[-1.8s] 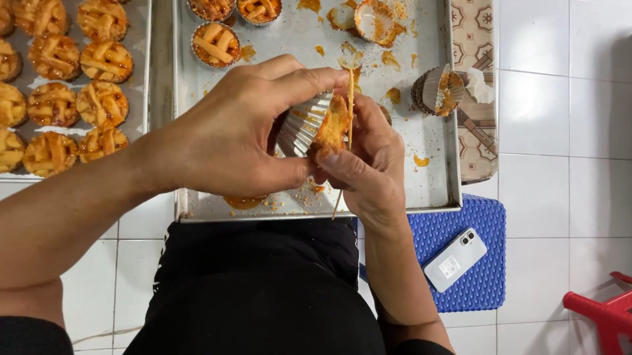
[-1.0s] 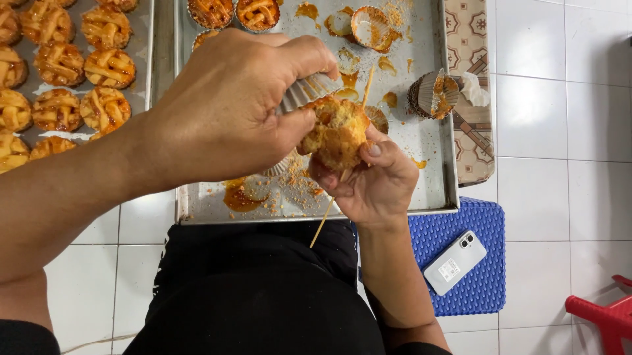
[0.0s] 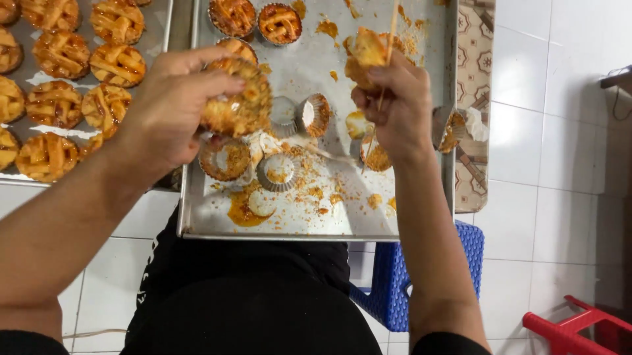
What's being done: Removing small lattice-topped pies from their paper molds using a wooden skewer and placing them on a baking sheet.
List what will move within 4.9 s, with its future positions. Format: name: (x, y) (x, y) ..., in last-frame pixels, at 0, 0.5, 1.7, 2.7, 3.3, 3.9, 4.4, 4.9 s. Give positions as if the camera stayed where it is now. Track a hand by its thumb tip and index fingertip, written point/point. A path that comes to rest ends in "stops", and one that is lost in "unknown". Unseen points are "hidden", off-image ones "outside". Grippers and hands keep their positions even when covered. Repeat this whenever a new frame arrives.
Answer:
wooden skewer: (387, 61) (331, 53) (303, 49) (399, 97) (405, 131) (406, 116) (410, 129) (414, 141)
small golden lattice pie: (366, 57) (322, 49) (301, 65) (288, 61) (305, 80) (293, 78) (282, 77) (279, 72)
crumb-coated fluted mold: (235, 97) (185, 103) (177, 91) (377, 101) (378, 114) (381, 92) (400, 48) (400, 48)
empty fluted mold: (314, 115) (314, 115) (314, 115) (314, 115) (314, 115) (314, 115) (314, 115) (335, 96)
left hand: (243, 82)/(244, 60) (180, 86)/(188, 71) (152, 105)/(170, 63) (271, 152)/(285, 126) (288, 87)/(316, 72) (275, 93)/(280, 79) (276, 81)/(290, 55) (287, 129)/(281, 89)
right hand: (368, 81)/(362, 75) (309, 69)/(334, 42) (283, 77)/(310, 59) (388, 112)/(387, 116) (384, 123)/(393, 130) (392, 105)/(404, 109) (362, 108)/(369, 96) (322, 95)/(354, 62)

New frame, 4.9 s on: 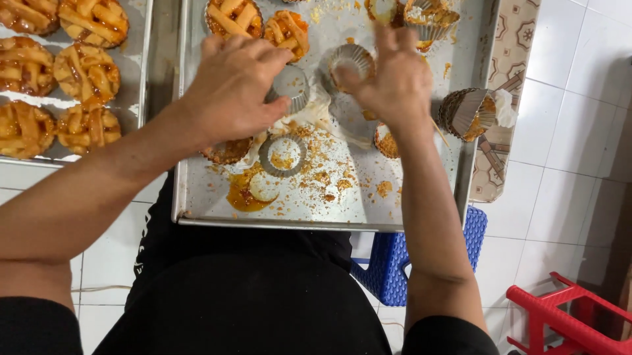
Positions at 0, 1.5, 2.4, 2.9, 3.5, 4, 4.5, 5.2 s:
wooden skewer: (434, 126) (408, 125) (350, 72) hidden hidden hidden (349, 23) (268, 213)
glazed lattice pie in fluted mold: hidden hidden hidden (60, 13) (88, 74) (103, 72) (197, 66) (166, 54)
small orange lattice pie: hidden hidden hidden outside outside (331, 1) (336, 31) (336, 31)
left hand: (293, 106)/(288, 56) (323, 9)/outside unknown
right hand: (335, 65)/(375, 26) (406, 130)/(400, 143) (334, 97)/(348, 83) outside outside (321, 19)/outside (349, 37)/(345, 59) (261, 193)/(246, 194)

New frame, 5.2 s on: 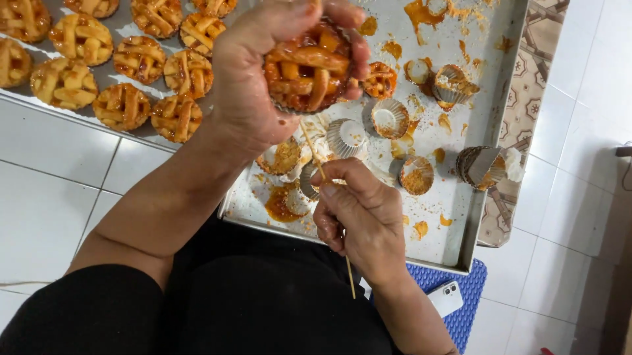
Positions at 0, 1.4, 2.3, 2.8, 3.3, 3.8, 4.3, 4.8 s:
wooden skewer: (331, 202) (331, 231) (339, 237) (336, 248) (333, 243) (332, 239) (331, 235) (330, 233)
glazed lattice pie in fluted mold: (307, 67) (341, 136) (351, 126) (345, 149) (326, 120) (330, 130) (327, 136) (322, 142)
left hand: (312, 14)/(356, 28) (393, 117)/(385, 137) (366, 103)/(406, 99) (353, 130)/(387, 121) (325, 97)/(367, 85) (339, 122)/(378, 104) (331, 92)/(367, 93) (369, 117)/(364, 129)
right hand: (328, 185)/(315, 184) (321, 190)/(309, 200) (334, 207)/(320, 217) (335, 203)/(320, 213) (329, 221)/(312, 226) (327, 213)/(313, 223) (321, 191)/(309, 200) (315, 187)/(310, 200)

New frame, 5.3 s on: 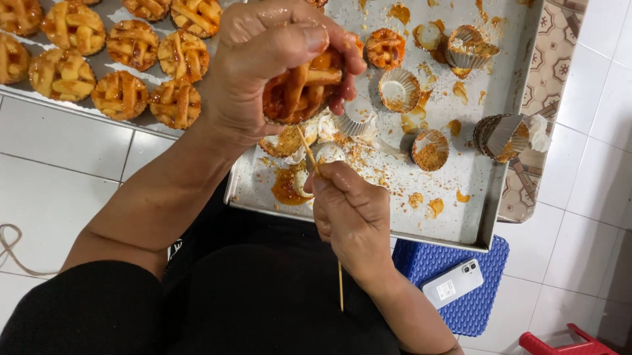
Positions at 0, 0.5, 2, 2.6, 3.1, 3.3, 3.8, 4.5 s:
wooden skewer: (332, 213) (328, 218) (325, 216) (320, 223) (331, 215) (329, 213) stops
glazed lattice pie in fluted mold: (302, 85) (313, 105) (313, 97) (307, 119) (316, 92) (304, 66) (306, 86) (294, 61)
left hand: (321, 41)/(347, 57) (332, 75)/(352, 70) (330, 86)/(361, 74) (309, 114)/(339, 105) (326, 34)/(341, 52) (322, 9)/(348, 28) (332, 33)/(354, 60) (285, 23)/(328, 29)
right hand: (320, 177)/(309, 193) (319, 170)/(311, 189) (315, 179)/(303, 195) (307, 176)/(295, 191) (321, 178)/(310, 195) (322, 184)/(307, 195) (317, 176)/(307, 192) (317, 184)/(302, 195)

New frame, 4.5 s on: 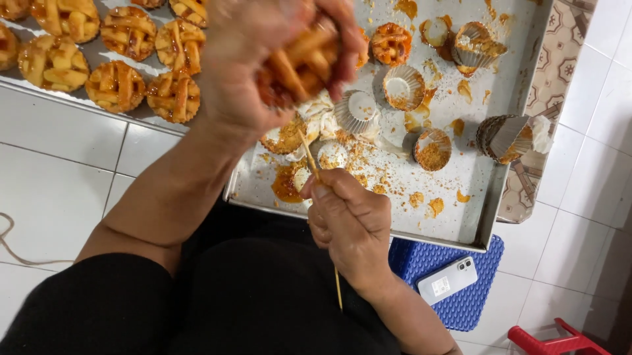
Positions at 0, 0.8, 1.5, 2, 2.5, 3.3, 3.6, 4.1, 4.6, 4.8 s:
glazed lattice pie in fluted mold: (300, 63) (330, 119) (314, 95) (310, 99) (305, 123) (318, 97) (326, 120) (307, 96) (316, 106) (318, 108)
left hand: (293, 23)/(337, 30) (341, 98)/(367, 97) (329, 78)/(357, 68) (326, 107)/(354, 84) (320, 115)/(364, 90) (342, 54)/(356, 85) (343, 91)/(366, 105) (313, 54)/(344, 67) (328, 83)/(356, 92) (331, 87)/(358, 94)
right hand: (320, 188)/(304, 198) (319, 184)/(304, 189) (313, 184)/(297, 195) (314, 191)/(298, 201) (307, 180)/(294, 186) (318, 183)/(306, 197) (317, 181)/(305, 194) (314, 182)/(301, 193) stops

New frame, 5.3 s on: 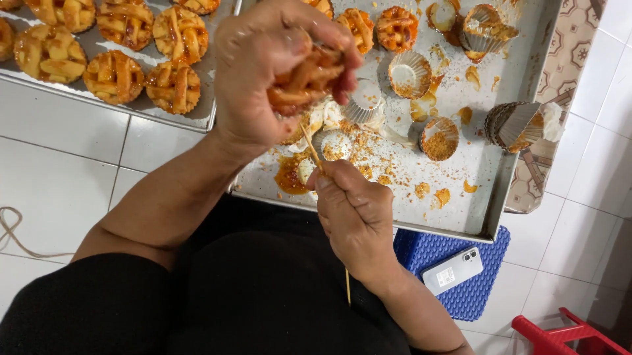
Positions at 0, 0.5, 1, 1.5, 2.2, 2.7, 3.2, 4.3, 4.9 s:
wooden skewer: (337, 209) (322, 209) (332, 208) (337, 212) (327, 232) (315, 268) (288, 269) (310, 237) (317, 240)
glazed lattice pie in fluted mold: (306, 79) (326, 107) (311, 100) (321, 92) (311, 132) (278, 172) (213, 148) (281, 132) (277, 117)
left hand: (305, 41)/(338, 47) (322, 77)/(350, 78) (338, 54)/(345, 77) (348, 41)/(361, 72) (322, 91)/(342, 104) (297, 140)/(325, 150) (221, 132)/(264, 127) (283, 105)/(308, 105) (272, 82)/(302, 84)
right hand: (322, 179)/(308, 188) (312, 170)/(299, 184) (311, 160)/(313, 183) (319, 173)/(308, 186) (308, 185)/(300, 205) (292, 226)/(288, 247) (271, 231)/(262, 244) (293, 203)/(282, 216) (301, 207)/(289, 218)

